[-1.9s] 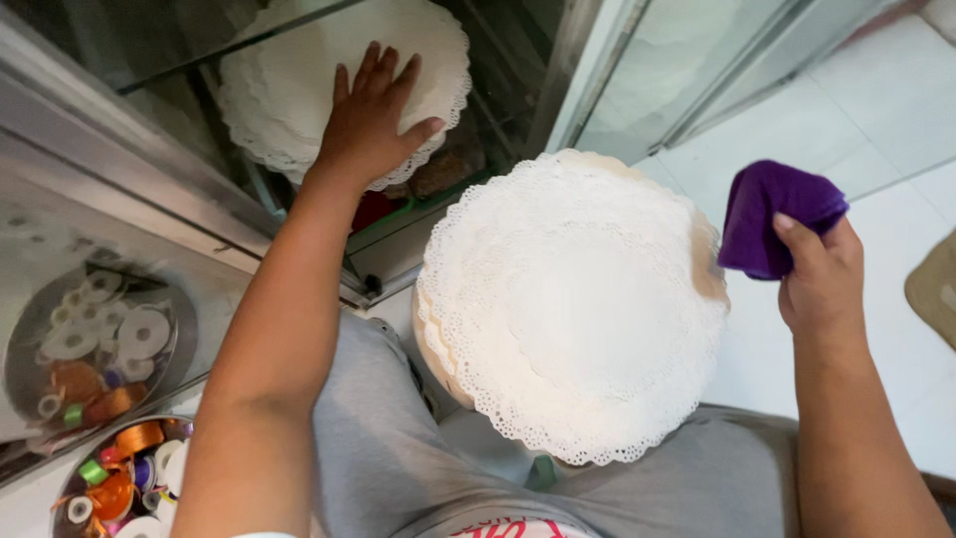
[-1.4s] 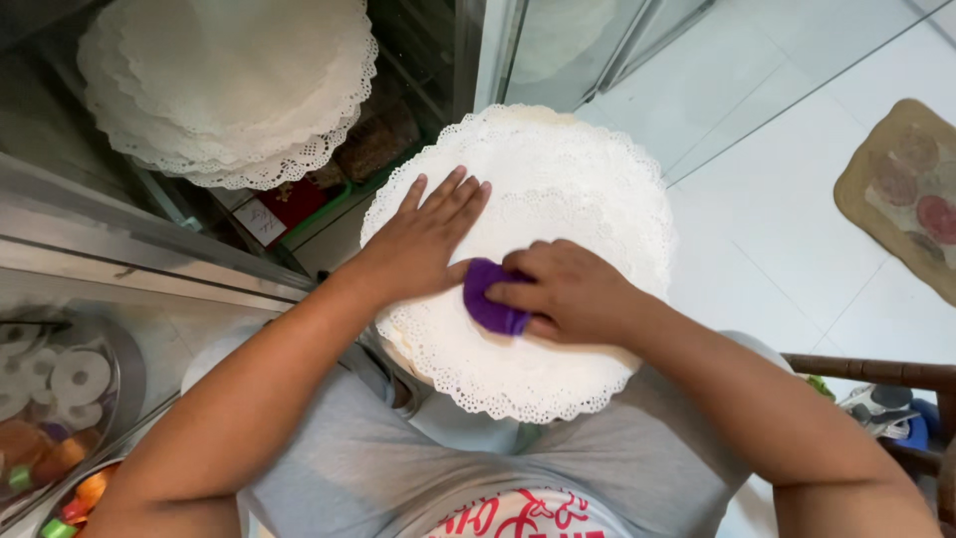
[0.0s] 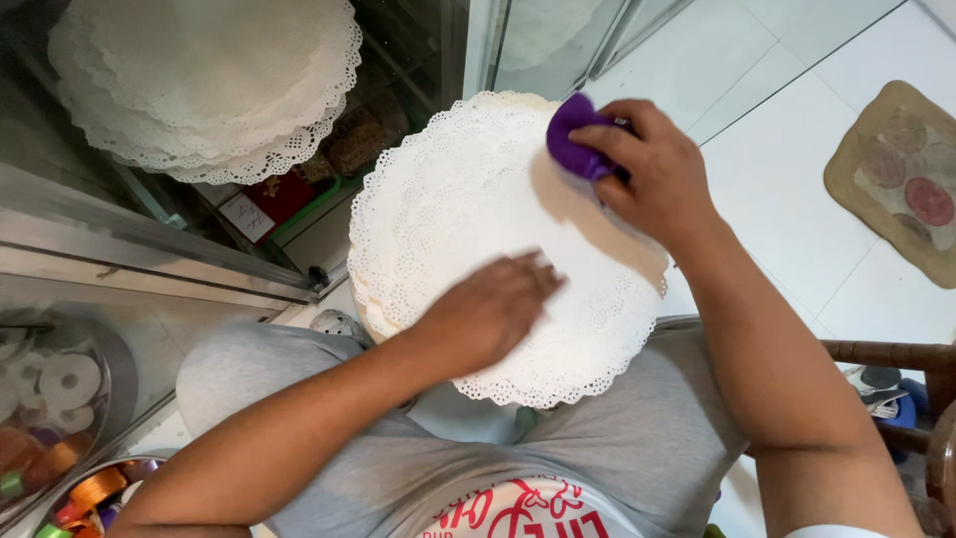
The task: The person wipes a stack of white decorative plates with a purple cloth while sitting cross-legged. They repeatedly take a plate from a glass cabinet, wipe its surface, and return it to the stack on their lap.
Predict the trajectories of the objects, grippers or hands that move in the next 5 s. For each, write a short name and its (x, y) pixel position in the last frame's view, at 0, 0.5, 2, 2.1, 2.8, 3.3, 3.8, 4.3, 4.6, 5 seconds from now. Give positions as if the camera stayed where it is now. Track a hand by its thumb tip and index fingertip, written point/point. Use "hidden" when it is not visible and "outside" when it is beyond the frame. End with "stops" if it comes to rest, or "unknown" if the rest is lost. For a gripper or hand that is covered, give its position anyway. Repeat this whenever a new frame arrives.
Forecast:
purple cloth: (580, 138) (592, 158) (597, 214) (555, 291) (710, 148) (691, 155) (674, 157) (669, 162) (679, 160) (655, 271)
small white paper doily: (517, 248) (517, 248) (517, 248) (517, 248) (517, 248) (529, 247) (527, 249) (531, 247) (533, 230) (526, 219)
left hand: (543, 316)/(563, 280) (478, 249)/(495, 213) (498, 241)/(499, 195) (500, 241)/(501, 196) (555, 345)/(561, 308) (547, 343)/(533, 328) (535, 354)/(535, 330) (535, 333)/(527, 328) (535, 298)/(536, 290) (531, 269)/(545, 245)
right hand: (609, 173)/(579, 134) (615, 185)/(593, 157) (614, 239)/(598, 216) (574, 311)/(551, 300) (719, 151)/(709, 139) (702, 155)/(689, 147) (692, 164)/(672, 150) (688, 169)/(667, 161) (699, 170)/(677, 159) (683, 269)/(646, 267)

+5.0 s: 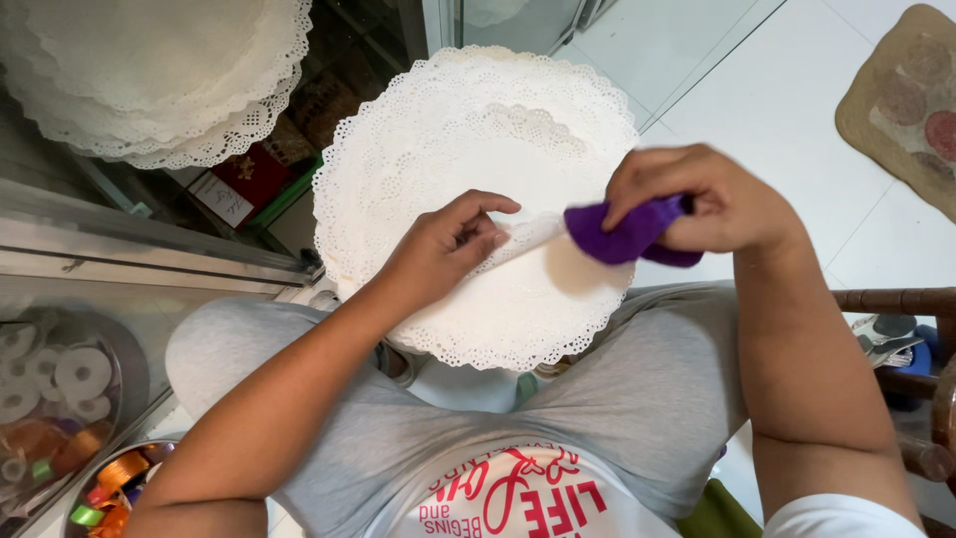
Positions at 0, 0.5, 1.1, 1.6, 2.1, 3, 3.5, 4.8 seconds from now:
purple cloth: (624, 232) (602, 264) (598, 266) (596, 266) (621, 272) (606, 284) stops
small white paper doily: (491, 187) (493, 187) (494, 193) (493, 193) (498, 195) (478, 199) (488, 191) (163, 13)
left hand: (501, 239)/(514, 212) (491, 237)/(510, 212) (538, 268)/(528, 247) (539, 262)/(540, 254) (533, 259)/(534, 253) (558, 258)/(538, 253) (543, 252)/(532, 254) (91, 30)/(95, 4)
right hand: (653, 228)/(615, 228) (614, 265)/(561, 232) (613, 265)/(570, 245) (611, 267)/(577, 252) (632, 272)/(573, 249) (613, 285)/(596, 274) (614, 283)/(554, 227) (623, 276)/(553, 230)

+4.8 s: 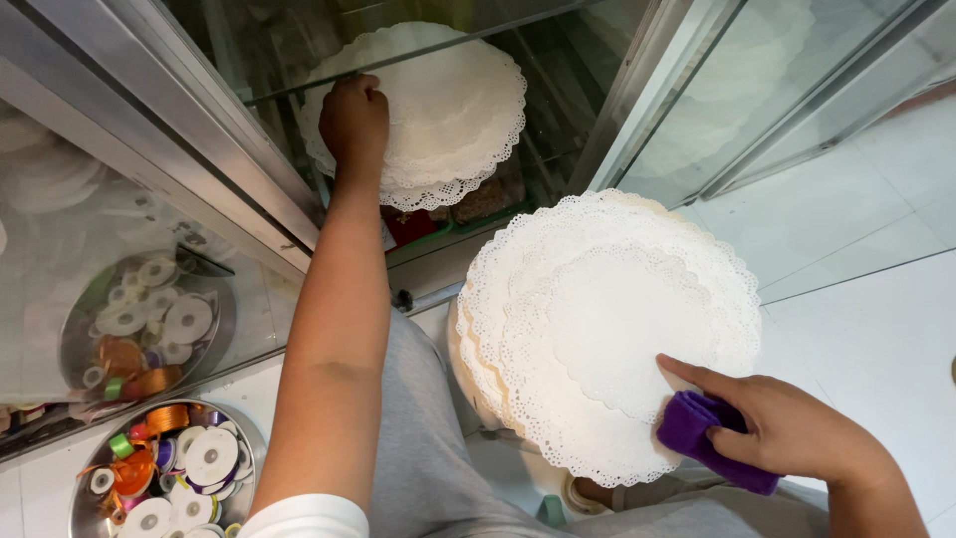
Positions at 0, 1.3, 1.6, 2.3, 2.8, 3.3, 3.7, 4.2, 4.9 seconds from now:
purple cloth: (705, 435) (659, 307) (579, 291) (629, 306) (583, 359) (691, 261) (578, 271) (634, 344) (828, 288)
left hand: (368, 96)/(377, 80) (606, 456)/(616, 396) (590, 459)/(602, 397) (579, 367)/(562, 300) (573, 363)/(581, 301) (622, 464)/(646, 406) (602, 494)/(629, 400) (598, 365)/(600, 310) (608, 414)/(629, 359)
right hand: (724, 434)/(662, 364) (656, 335)/(661, 283) (589, 306)/(579, 283) (641, 339)/(633, 301) (597, 387)/(584, 360) (690, 303)/(695, 256) (598, 296)/(579, 266) (651, 385)/(628, 336) (831, 302)/(839, 276)

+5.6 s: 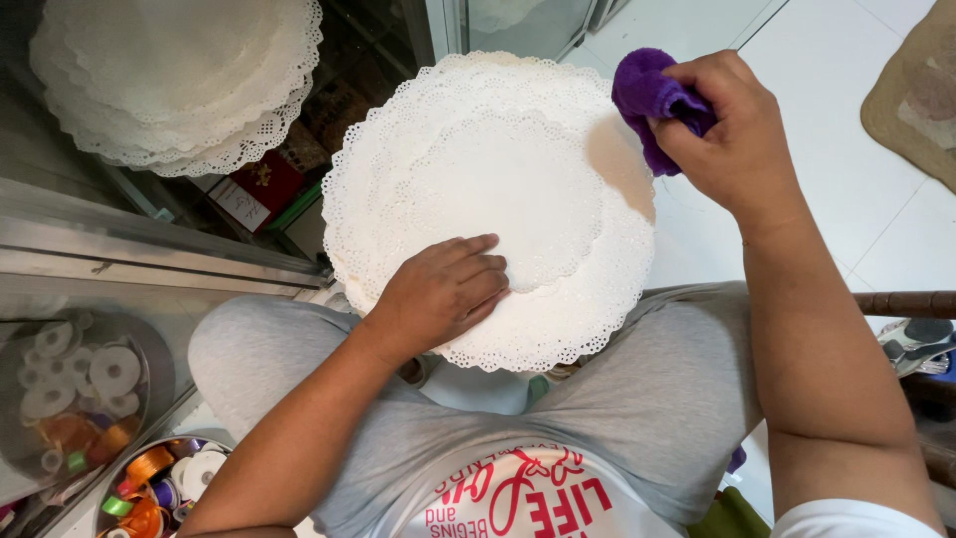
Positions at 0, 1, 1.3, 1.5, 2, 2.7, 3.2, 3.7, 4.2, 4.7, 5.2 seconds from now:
purple cloth: (654, 102) (555, 226) (556, 228) (559, 227) (559, 227) (523, 171) (507, 96) (566, 113) (476, 266) (545, 219) (569, 201)
small white paper doily: (505, 200) (469, 125) outside outside (198, 24) (174, 36) stops
white lace-edged paper doily: hidden hidden (501, 222) (501, 222) (501, 222) (501, 222) (501, 222) (501, 222) (501, 222) (501, 222) (497, 152)
left hand: (504, 288)/(502, 282) (396, 170)/(407, 153) outside (85, 21)/outside (145, 60)/(124, 32) (539, 374)/(532, 279) (535, 374)/(530, 281) (503, 299)/(513, 254) (445, 193)/(471, 150) (454, 187)/(468, 149) (456, 184)/(442, 128)
right hand: (660, 116)/(658, 88) (578, 248)/(553, 224) (585, 247)/(554, 226) (585, 243)/(556, 228) (585, 242)/(561, 229) (541, 200)/(516, 161) (531, 126)/(513, 91) (576, 147)/(572, 105) (499, 286)/(475, 267) (570, 245)/(540, 216) (587, 221)/(570, 194)

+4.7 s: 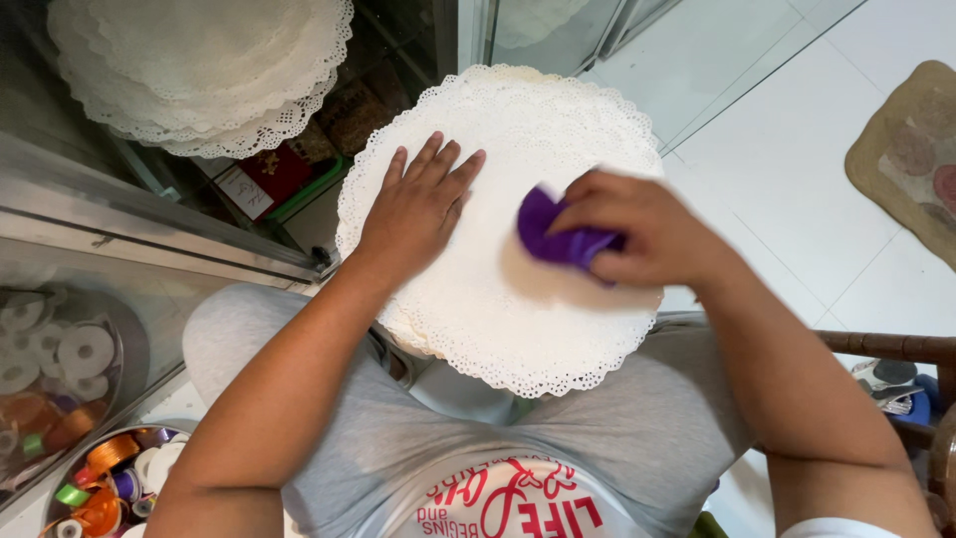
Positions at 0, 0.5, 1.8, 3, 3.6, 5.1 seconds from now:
purple cloth: (559, 232) (580, 217) (694, 145) (694, 109) (476, 221) (458, 216)
white lace-edged paper doily: (511, 229) (517, 163) outside (217, 31) stops
left hand: (467, 193)/(483, 158) (470, 190)/(460, 134) outside (538, 354)/(591, 292) (564, 380)/(575, 297) (477, 157)/(506, 129)
right hand: (581, 260)/(554, 229) (596, 238)/(580, 211) (700, 155)/(698, 128) (699, 107)/(692, 88) (495, 252)/(466, 216) (484, 238)/(448, 219)

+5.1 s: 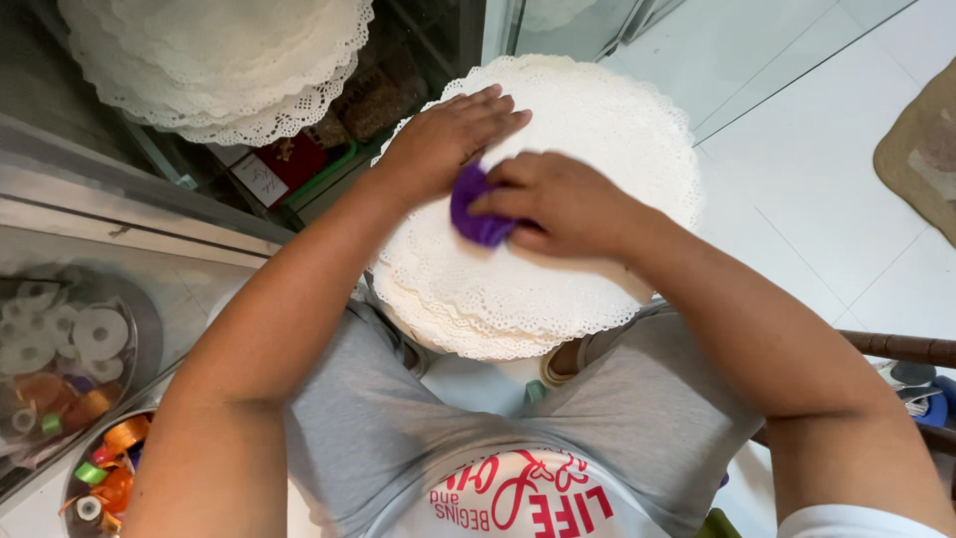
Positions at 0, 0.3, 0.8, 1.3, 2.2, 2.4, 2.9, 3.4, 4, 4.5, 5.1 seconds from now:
purple cloth: (480, 206) (558, 313) (572, 212) (732, 185) (772, 94) (774, 97) (773, 87) (772, 92) (757, 102) (679, 117) (544, 89)
large white paper doily: (556, 202) (556, 202) (556, 202) (556, 202) (563, 209) (563, 211) (568, 207) outside outside outside outside
left hand: (497, 144)/(529, 115) (498, 142)/(526, 115) (515, 170)/(545, 142) (515, 170)/(538, 145) (528, 335)/(517, 312) (522, 353)/(530, 315) (553, 322)/(525, 307) outside outside (496, 189)/(498, 188) (553, 381)/(567, 273)
right hand: (505, 229)/(469, 209) (595, 323)/(552, 325) (595, 232)/(571, 217) (739, 215)/(730, 165) (795, 105)/(771, 59) (798, 105)/(769, 59) (786, 103)/(778, 54) (800, 105)/(787, 60) (784, 115)/(766, 67) (678, 126)/(686, 92) (563, 120)/(546, 80)

